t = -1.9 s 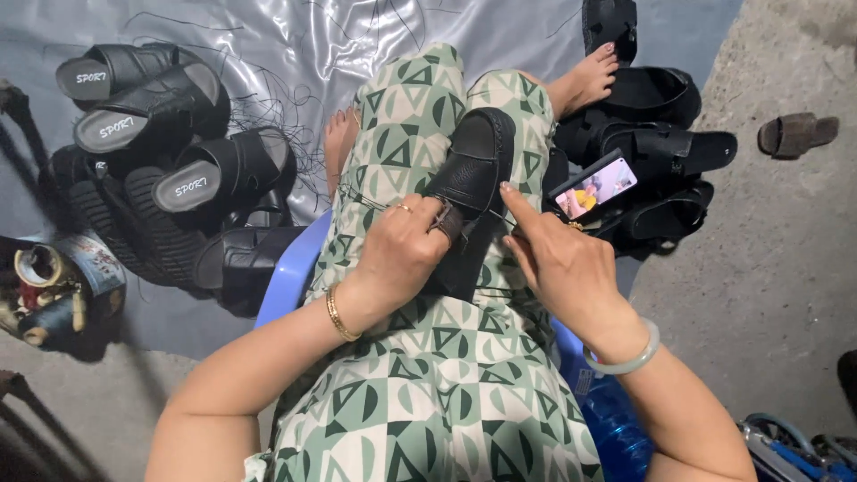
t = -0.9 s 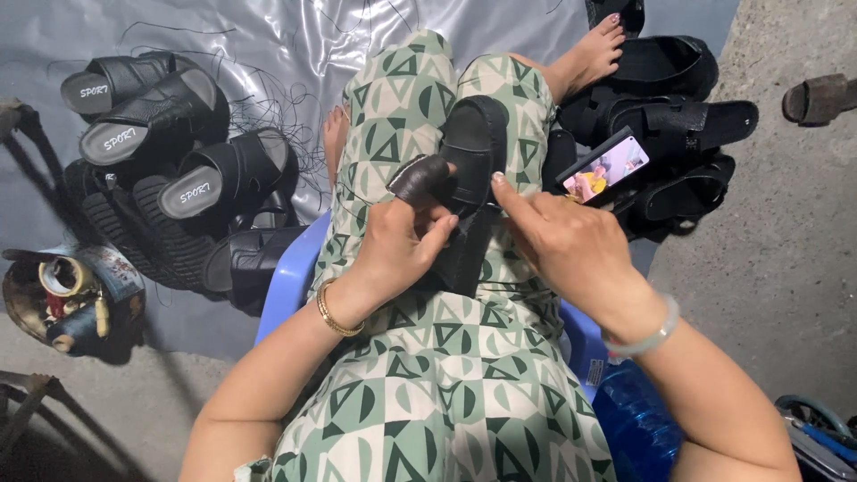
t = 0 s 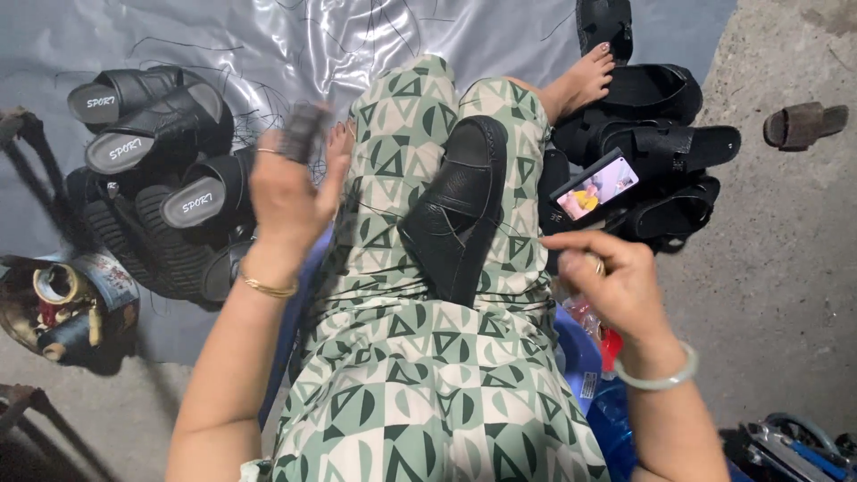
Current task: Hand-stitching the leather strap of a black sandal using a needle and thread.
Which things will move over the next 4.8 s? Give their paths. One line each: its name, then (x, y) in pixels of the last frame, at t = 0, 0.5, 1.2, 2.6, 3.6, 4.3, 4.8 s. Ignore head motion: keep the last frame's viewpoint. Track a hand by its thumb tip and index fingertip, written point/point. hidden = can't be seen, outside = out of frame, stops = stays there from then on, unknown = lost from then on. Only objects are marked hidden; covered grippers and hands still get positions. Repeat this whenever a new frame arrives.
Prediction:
wooden-handled stitching needle (awl): (587, 262) (510, 268) hidden (573, 238) (549, 242) (527, 227) (504, 227)
black stitching thread: (520, 236) (523, 221) (527, 203) (521, 203) hidden hidden hidden
left hand: (351, 169)/(333, 142) (448, 272)/(458, 255) (396, 210)/(396, 208) (314, 143)/(298, 131) (460, 273)/(477, 156) (472, 267)/(482, 158) (478, 269)/(485, 164)
right hand: (554, 263)/(546, 237) (507, 229)/(487, 225) (599, 195)/(600, 176) (578, 178)/(571, 195) (544, 253)/(537, 221) (536, 239)/(510, 214) (506, 233)/(495, 216)

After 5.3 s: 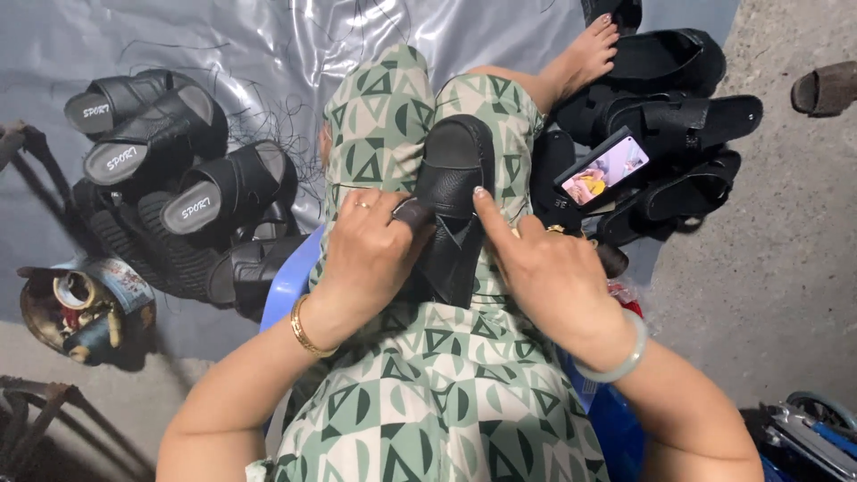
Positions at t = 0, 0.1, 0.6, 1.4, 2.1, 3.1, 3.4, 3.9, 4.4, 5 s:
wooden-handled stitching needle (awl): (493, 227) (493, 227) (495, 224) (489, 220) (617, 249) (519, 231) (609, 235) (545, 232) (556, 252) (481, 286)
black stitching thread: hidden hidden (465, 233) (463, 225) (532, 224) (478, 221) (528, 218) (517, 219) (506, 219) hidden
left hand: (431, 217)/(409, 221) (425, 216)/(412, 224) (466, 260)/(467, 254) (447, 230)/(449, 237) (440, 241)/(436, 226) (377, 222)/(372, 232) (344, 208)/(338, 216) (261, 139)/(274, 156) (281, 100)/(281, 118) (477, 193)/(455, 196)
right hand: (506, 240)/(479, 197) (509, 239)/(478, 199) (496, 234)/(486, 192) (498, 225)/(490, 206) (617, 269)/(601, 218) (507, 229)/(516, 221) (611, 233)/(627, 221) (533, 229)/(532, 203) (564, 194)/(559, 213) (458, 276)/(453, 235)

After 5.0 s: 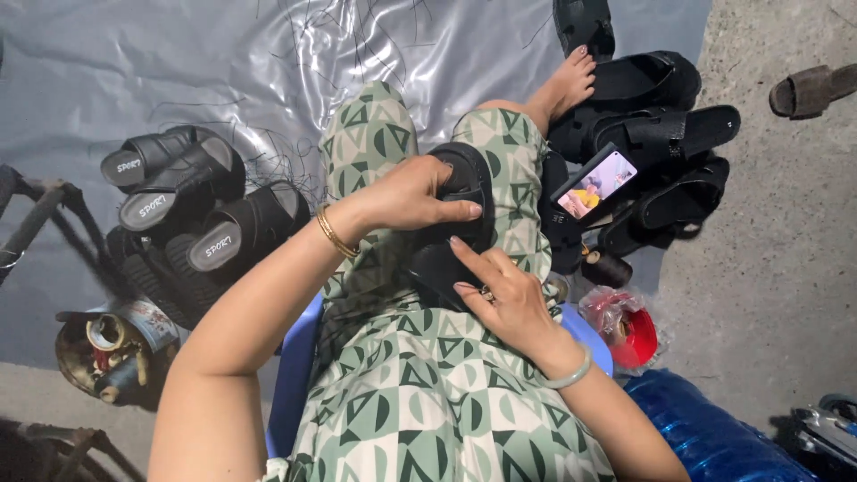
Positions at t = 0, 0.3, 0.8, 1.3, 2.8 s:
black leather sandal: (450, 228) (459, 228) (453, 212) (452, 214) (439, 212)
wooden-handled stitching needle (awl): (482, 292) (482, 287) (539, 235) (471, 309) (511, 241)
left hand: (471, 209)/(452, 213) (494, 215)/(459, 226) (380, 152)/(322, 147) (438, 235)/(444, 171) (440, 226)/(443, 182)
right hand: (461, 285)/(453, 247) (461, 280)/(455, 247) (513, 236)/(511, 204) (452, 296)/(458, 299) (500, 253)/(491, 229)

